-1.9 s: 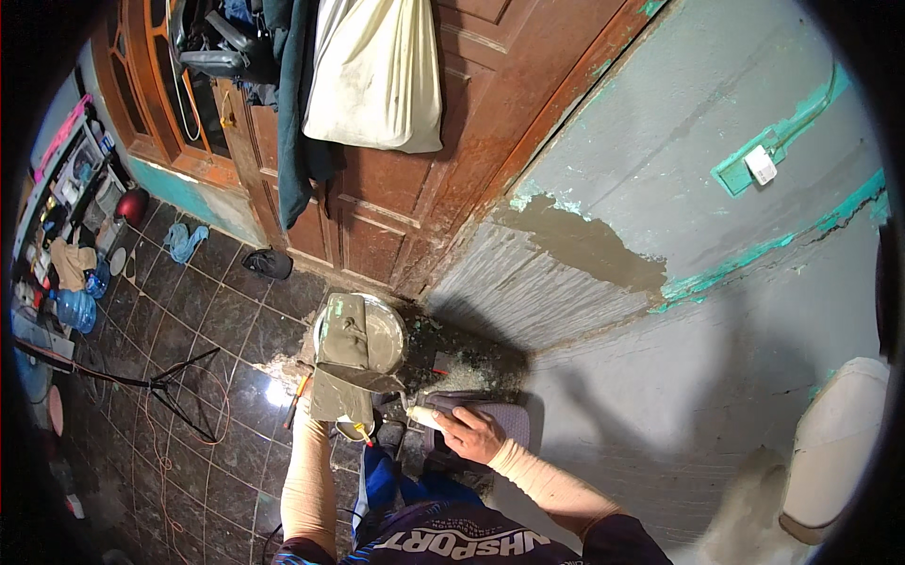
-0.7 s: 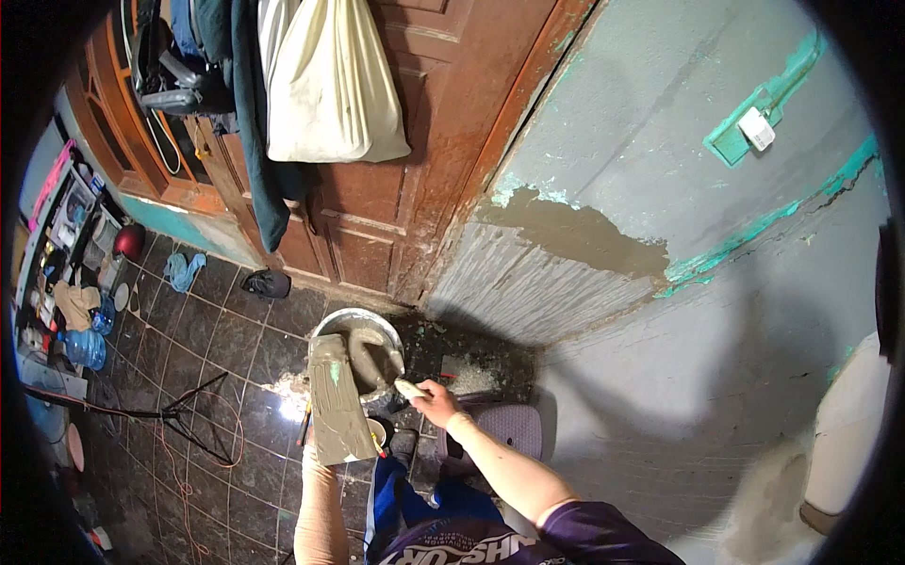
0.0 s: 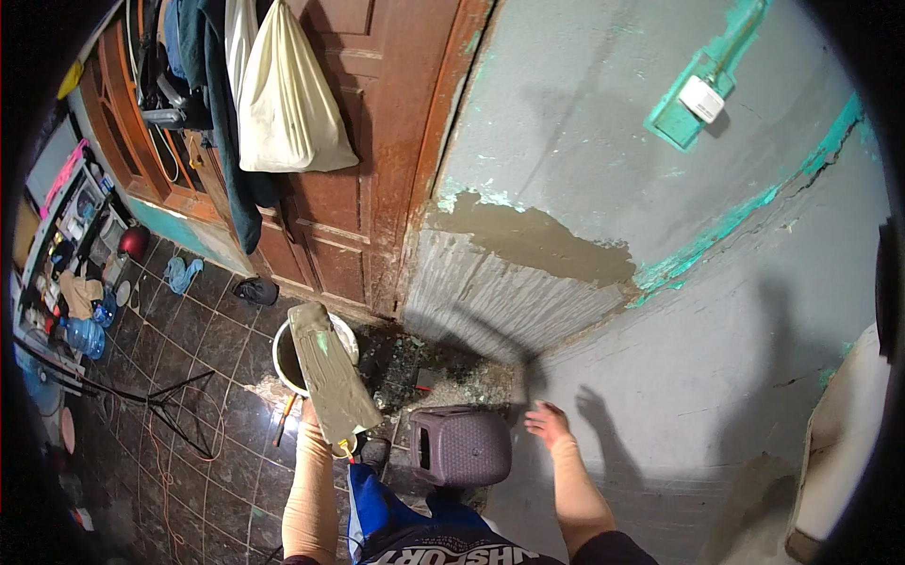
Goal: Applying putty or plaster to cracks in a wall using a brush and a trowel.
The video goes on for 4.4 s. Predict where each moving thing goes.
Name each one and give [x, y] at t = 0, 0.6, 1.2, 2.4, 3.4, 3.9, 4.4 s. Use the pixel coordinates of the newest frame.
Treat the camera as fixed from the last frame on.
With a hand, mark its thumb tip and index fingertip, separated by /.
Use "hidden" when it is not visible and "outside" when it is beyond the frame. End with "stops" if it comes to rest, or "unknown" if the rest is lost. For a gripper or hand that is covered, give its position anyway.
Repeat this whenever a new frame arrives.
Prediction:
long rectangular plastering float: [331, 373] [457, 284] [451, 249] [480, 256] [470, 245] [495, 201] [468, 245]
left hand: [322, 385]/[335, 379] [450, 296]/[456, 285] [474, 264]/[464, 259] [478, 278]/[468, 272] [478, 264]/[467, 260] [504, 225]/[485, 223] [474, 266]/[463, 265]
right hand: [540, 404]/[537, 403] [692, 386]/[691, 375] [711, 381]/[712, 373] [713, 374]/[715, 361] [724, 376]/[714, 375] [710, 380]/[712, 378] [708, 375]/[711, 374]

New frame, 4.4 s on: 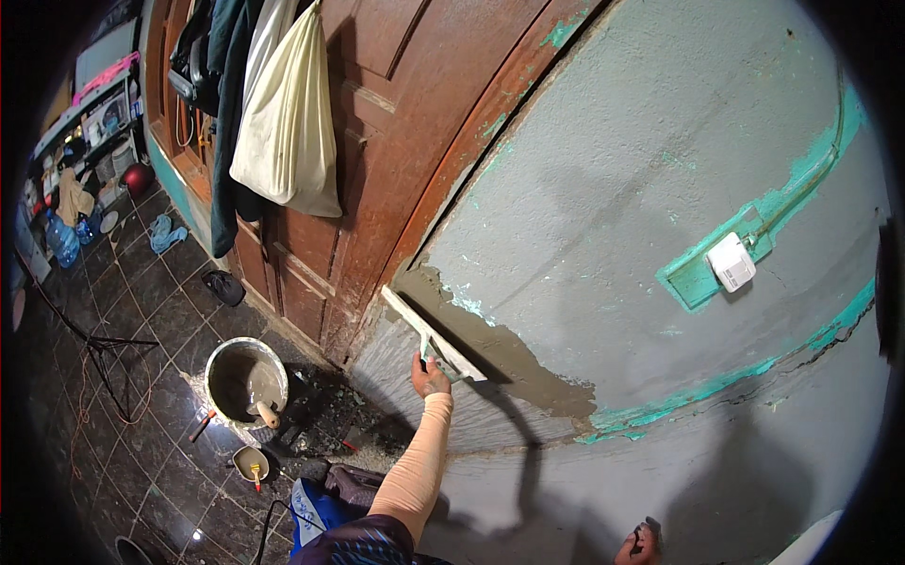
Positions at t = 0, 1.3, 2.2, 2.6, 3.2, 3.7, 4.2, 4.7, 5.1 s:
long rectangular plastering float: [433, 335] [503, 321] [467, 313] [451, 347] [461, 318] [433, 341] [505, 307] [455, 320] [499, 291]
left hand: [432, 359]/[421, 352] [503, 356]/[489, 342] [467, 341]/[454, 331] [450, 374]/[439, 363] [461, 343]/[452, 332] [433, 363]/[424, 356] [498, 342]/[484, 327] [453, 342]/[444, 336] [496, 329]/[482, 314]

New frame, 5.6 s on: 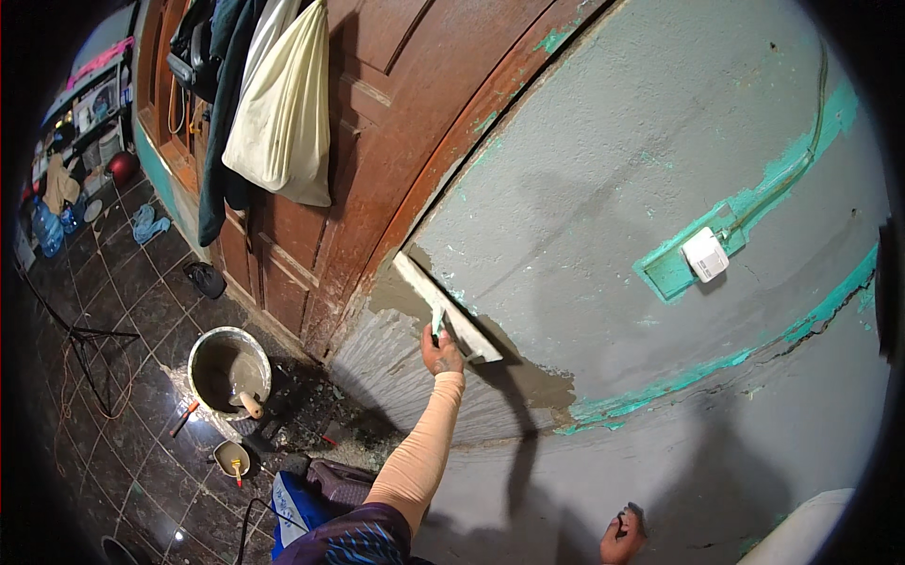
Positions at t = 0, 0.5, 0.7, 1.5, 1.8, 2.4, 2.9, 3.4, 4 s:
long rectangular plastering float: [445, 308] [462, 299] [437, 309] [432, 378] [313, 434] [161, 420] [172, 426] [184, 428] [190, 423]
small wooden-handled trowel: [243, 398] [243, 398] [243, 398] [243, 398] [243, 398] [240, 397] [240, 372] [225, 391] [229, 394]
left hand: [440, 332]/[429, 324] [456, 333]/[442, 320] [436, 336]/[424, 328] [411, 397]/[415, 381] [299, 449]/[309, 431] [163, 441]/[167, 421] [164, 448]/[170, 431] [175, 446]/[183, 431] [178, 436]/[188, 426]
right hand: [621, 518]/[630, 509] [622, 518]/[631, 508] [621, 517]/[629, 508] [609, 517]/[617, 506] [493, 494]/[496, 485] [258, 403]/[275, 397] [257, 398]/[259, 383] [237, 416]/[247, 409] [262, 437]/[270, 432]

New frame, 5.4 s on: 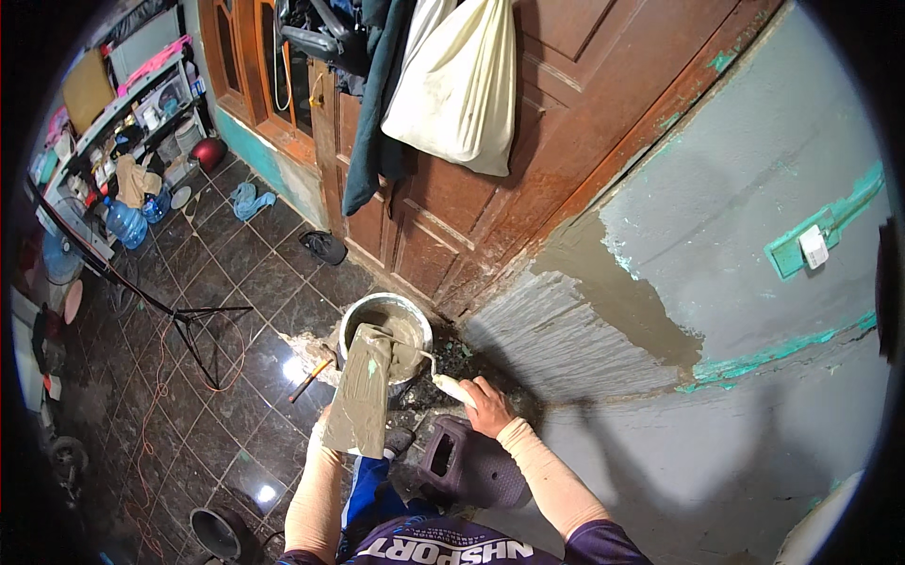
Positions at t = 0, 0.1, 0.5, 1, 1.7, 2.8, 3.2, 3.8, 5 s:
long rectangular plastering float: [361, 391] [357, 389] [360, 387] [354, 386] [375, 378] [570, 297] [584, 287] [617, 257] [684, 206]
left hand: [339, 401]/[351, 398] [333, 401]/[345, 396] [349, 404]/[353, 394] [344, 408]/[349, 398] [361, 393]/[377, 388] [559, 315]/[561, 301] [580, 306]/[577, 294] [618, 278]/[604, 271] [692, 221]/[678, 216]
right hand: [469, 404]/[463, 380] [467, 407]/[458, 382] [458, 412]/[454, 385] [468, 418]/[463, 394] [448, 393]/[456, 384] [597, 443]/[595, 436] [604, 455]/[602, 448] [616, 461]/[613, 453] [631, 469]/[627, 459]

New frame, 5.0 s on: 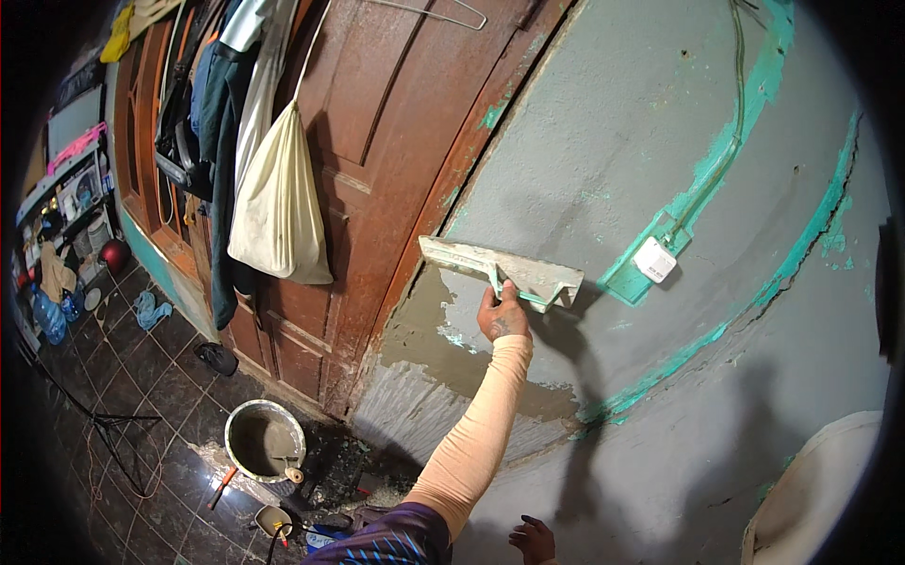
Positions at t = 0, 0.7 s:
long rectangular plastering float: [501, 271] [438, 341]
left hand: [508, 284]/[498, 283] [441, 361]/[430, 351]
right hand: [531, 526]/[526, 518] [514, 533]/[510, 523]

